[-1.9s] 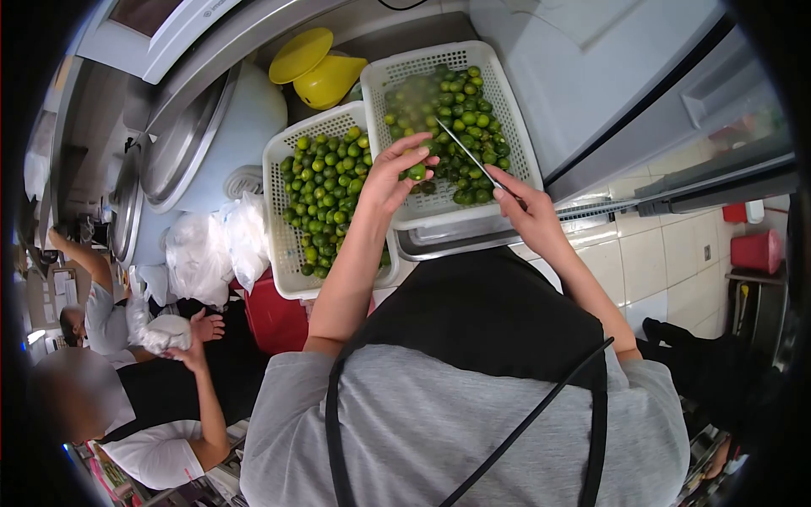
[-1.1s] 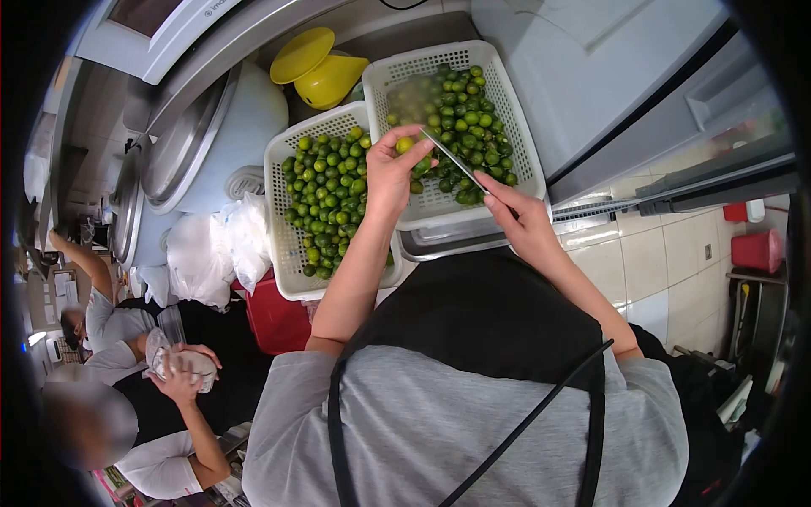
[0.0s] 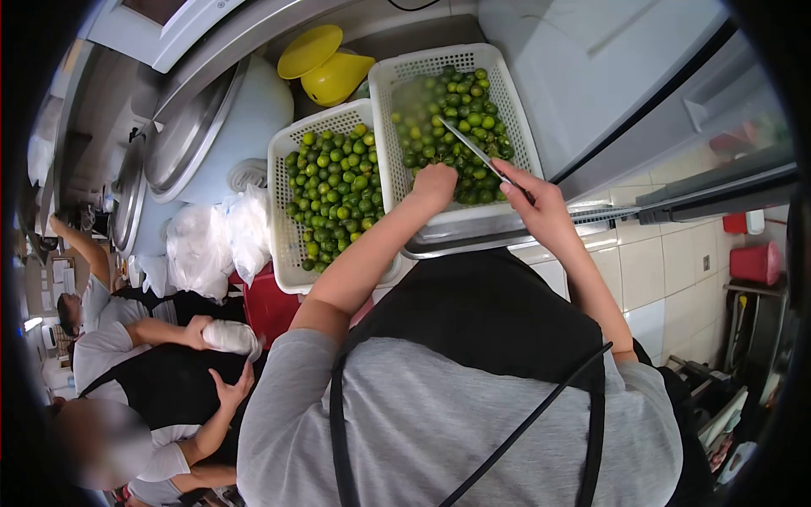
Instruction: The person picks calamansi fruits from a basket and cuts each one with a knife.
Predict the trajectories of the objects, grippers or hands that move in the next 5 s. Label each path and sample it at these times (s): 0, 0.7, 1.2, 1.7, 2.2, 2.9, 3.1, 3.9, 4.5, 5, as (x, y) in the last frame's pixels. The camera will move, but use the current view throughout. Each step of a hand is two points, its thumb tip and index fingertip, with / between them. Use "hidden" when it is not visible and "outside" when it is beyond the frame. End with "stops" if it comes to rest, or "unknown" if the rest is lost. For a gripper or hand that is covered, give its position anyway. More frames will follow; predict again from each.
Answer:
kitchen knife: (487, 160) (466, 168) (474, 160) (455, 157) (479, 165) (475, 168) (469, 167) (453, 154) (484, 169) (466, 174)
green calamansi: hidden (426, 142) (437, 142) (439, 155) hidden hidden hidden hidden hidden hidden
green calamansi: hidden hidden hidden hidden hidden (424, 143) (417, 149) (442, 152) hidden hidden
left hand: (444, 193)/(445, 185) (428, 144)/(424, 132) (441, 152)/(433, 133) (432, 151)/(433, 141) (387, 176)/(386, 166) (410, 148)/(414, 132) (414, 151)/(414, 132) (434, 152)/(436, 141) (419, 168)/(417, 161) (424, 159)/(424, 145)
right hand: (504, 187)/(499, 163) (486, 196)/(479, 170) (492, 186)/(486, 163) (478, 185)/(470, 162) (496, 190)/(491, 169) (493, 198)/(487, 175) (487, 197)/(481, 174) (475, 181)/(468, 156) (501, 197)/(497, 171) (487, 203)/(481, 182)

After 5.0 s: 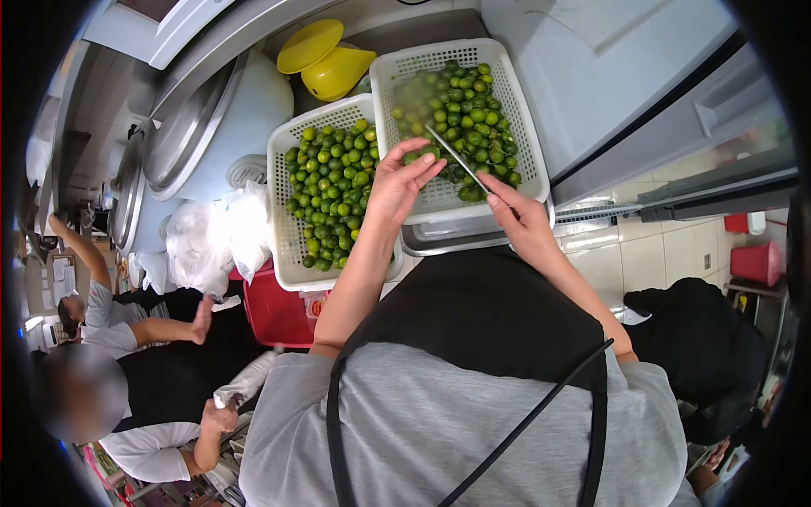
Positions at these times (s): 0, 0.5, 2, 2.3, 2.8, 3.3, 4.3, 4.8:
kitchen knife: (469, 171) (467, 171) (489, 156) (511, 159) (477, 169) (465, 161) (473, 172) (465, 165)
yellowish calamansi: hidden hidden hidden (444, 175) (440, 153) (452, 153) hidden hidden
pair of yellow-green calamansi: hidden hidden hidden hidden hidden hidden (418, 146) (429, 158)
left hand: (426, 155)/(427, 141) (442, 155)/(442, 147) (418, 175)/(421, 174) (440, 178)/(447, 165) (435, 156)/(440, 141) (450, 158)/(449, 148) (432, 143)/(431, 129) (448, 163)/(444, 149)
right hand: (491, 200)/(484, 179) (486, 194)/(480, 173) (506, 182)/(502, 160) (524, 188)/(521, 167) (499, 200)/(492, 174) (484, 187)/(477, 165) (493, 199)/(486, 177) (484, 190)/(479, 168)

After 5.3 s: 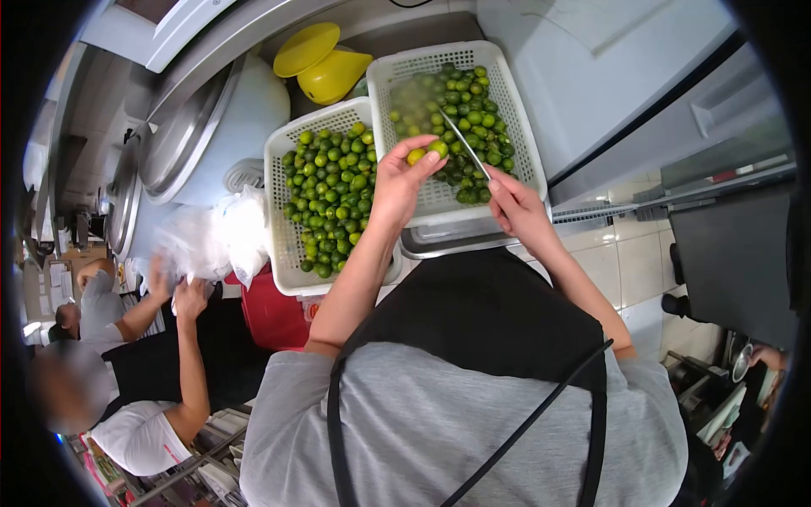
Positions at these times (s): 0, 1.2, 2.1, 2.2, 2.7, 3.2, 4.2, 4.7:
kitchen knife: (475, 158) (493, 169) (471, 172) (468, 176) (475, 147) (458, 162) (493, 159) (466, 169)
handful of yellow and green calamansi: hidden (435, 159) (411, 146) (410, 147) (446, 168) (425, 157) hidden hidden
left hand: (435, 155)/(435, 139) (430, 170)/(433, 156) (422, 146)/(422, 131) (422, 145)/(418, 132) (464, 179)/(459, 160) (442, 158)/(440, 144) (408, 147)/(413, 135) (425, 153)/(418, 133)
right hand: (493, 182)/(480, 170) (509, 197)/(506, 170) (493, 202)/(486, 175) (493, 206)/(483, 179) (493, 177)/(487, 152) (481, 190)/(472, 165) (499, 181)/(503, 142) (490, 199)/(481, 171)

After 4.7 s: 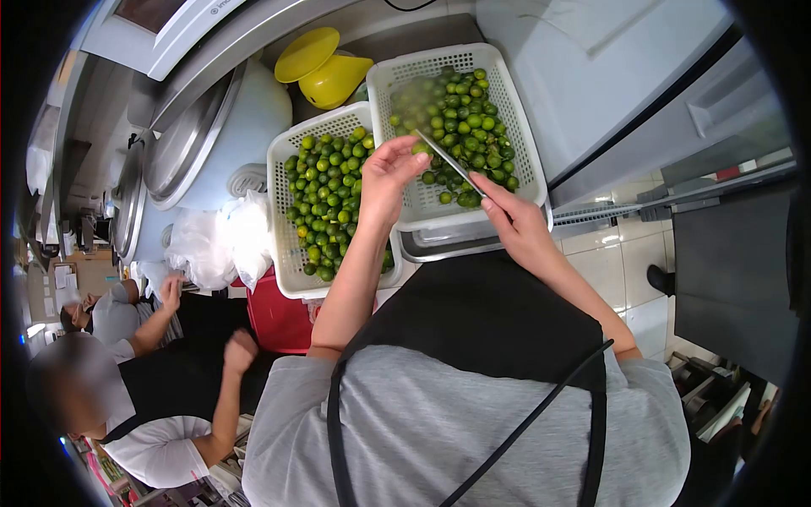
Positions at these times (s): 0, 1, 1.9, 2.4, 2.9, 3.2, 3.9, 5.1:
kitchen knife: (463, 174) (451, 160) (496, 165) (469, 168) (464, 170) (461, 167) (470, 180) (463, 170)
green calamansi: (421, 151) (436, 156) hidden hidden hidden hidden hidden hidden
pair of green calamansi: hidden hidden (422, 145) (415, 154) (415, 151) (410, 149) (364, 152) hidden
left hand: (423, 158)/(416, 138) (437, 157)/(433, 146) (429, 160)/(432, 148) (419, 154)/(421, 139) (427, 148)/(424, 134) (432, 149)/(424, 132) (368, 153)/(369, 138) (417, 153)/(414, 135)
right hand: (487, 203)/(478, 176) (476, 189)/(468, 166) (511, 196)/(506, 174) (482, 192)/(475, 173) (486, 199)/(480, 175) (485, 195)/(477, 170) (492, 205)/(484, 181) (483, 200)/(475, 172)

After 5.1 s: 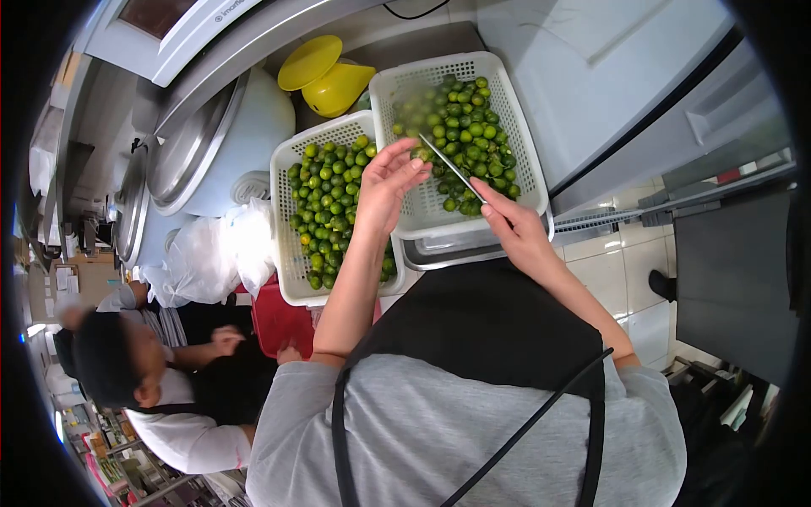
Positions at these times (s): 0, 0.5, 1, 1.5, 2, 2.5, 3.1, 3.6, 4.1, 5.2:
kitchen knife: (465, 180) (449, 172) (495, 183) (495, 175) (463, 191) (473, 188) (491, 175) (457, 184) (451, 184) (522, 180)
pair of green calamansi: hidden hidden hidden (439, 169) (412, 160) (418, 160) hidden hidden hidden hidden
pair of green calamansi: hidden hidden hidden hidden hidden hidden (428, 162) (407, 162) (392, 158) hidden
left hand: (419, 163)/(416, 145) (436, 169)/(426, 155) (411, 154)/(418, 144) (445, 181)/(448, 166) (424, 163)/(419, 150) (415, 149)/(421, 142) (441, 174)/(443, 154) (422, 162)/(418, 149) (415, 158)/(406, 143) (465, 192)/(462, 177)
right hand: (485, 209)/(477, 182) (474, 203)/(465, 178) (514, 211)/(507, 187) (511, 207)/(507, 180) (486, 219)/(477, 193) (494, 214)/(487, 190) (507, 208)/(503, 183) (480, 210)/(471, 185) (474, 210)/(464, 186) (536, 206)/(533, 183)

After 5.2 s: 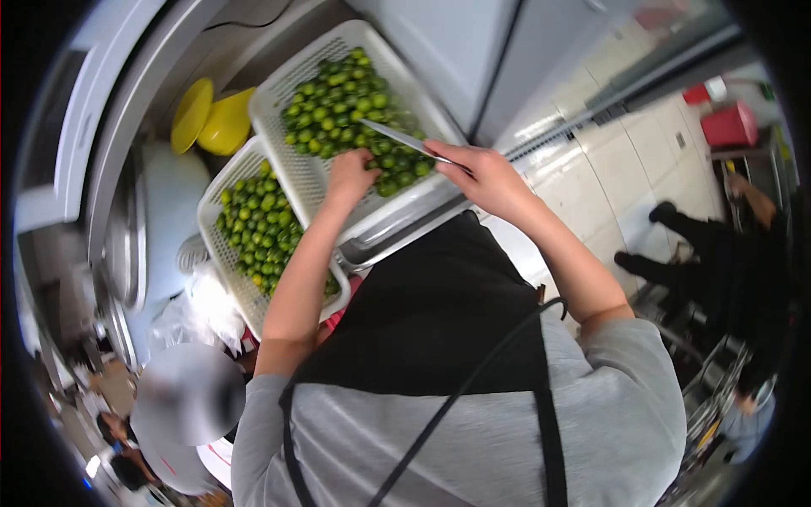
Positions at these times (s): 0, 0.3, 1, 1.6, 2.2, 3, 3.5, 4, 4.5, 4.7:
kitchen knife: (417, 144) (428, 146) (427, 143) (370, 150) (365, 164) (353, 179) (350, 181) (338, 180) (374, 152) (362, 154)
handful of green calamansi: (370, 165) (365, 166) (364, 164) (324, 170) (323, 190) (316, 195) (313, 193) (324, 198) hidden hidden
left hand: (378, 172)/(370, 159) (375, 172)/(369, 159) (377, 170)/(372, 159) (323, 160)/(323, 143) (312, 179)/(315, 157) (315, 182)/(308, 168) (312, 180)/(302, 165) (313, 184)/(310, 170) (332, 197)/(329, 185) (366, 179)/(368, 165)
right hand: (443, 166)/(432, 142) (449, 168)/(439, 146) (445, 164)/(436, 142) (399, 173)/(384, 146) (396, 187)/(379, 163) (387, 198)/(370, 175) (383, 198)/(367, 175) (371, 194)/(355, 172) (404, 173)/(391, 150) (392, 175)/(380, 152)

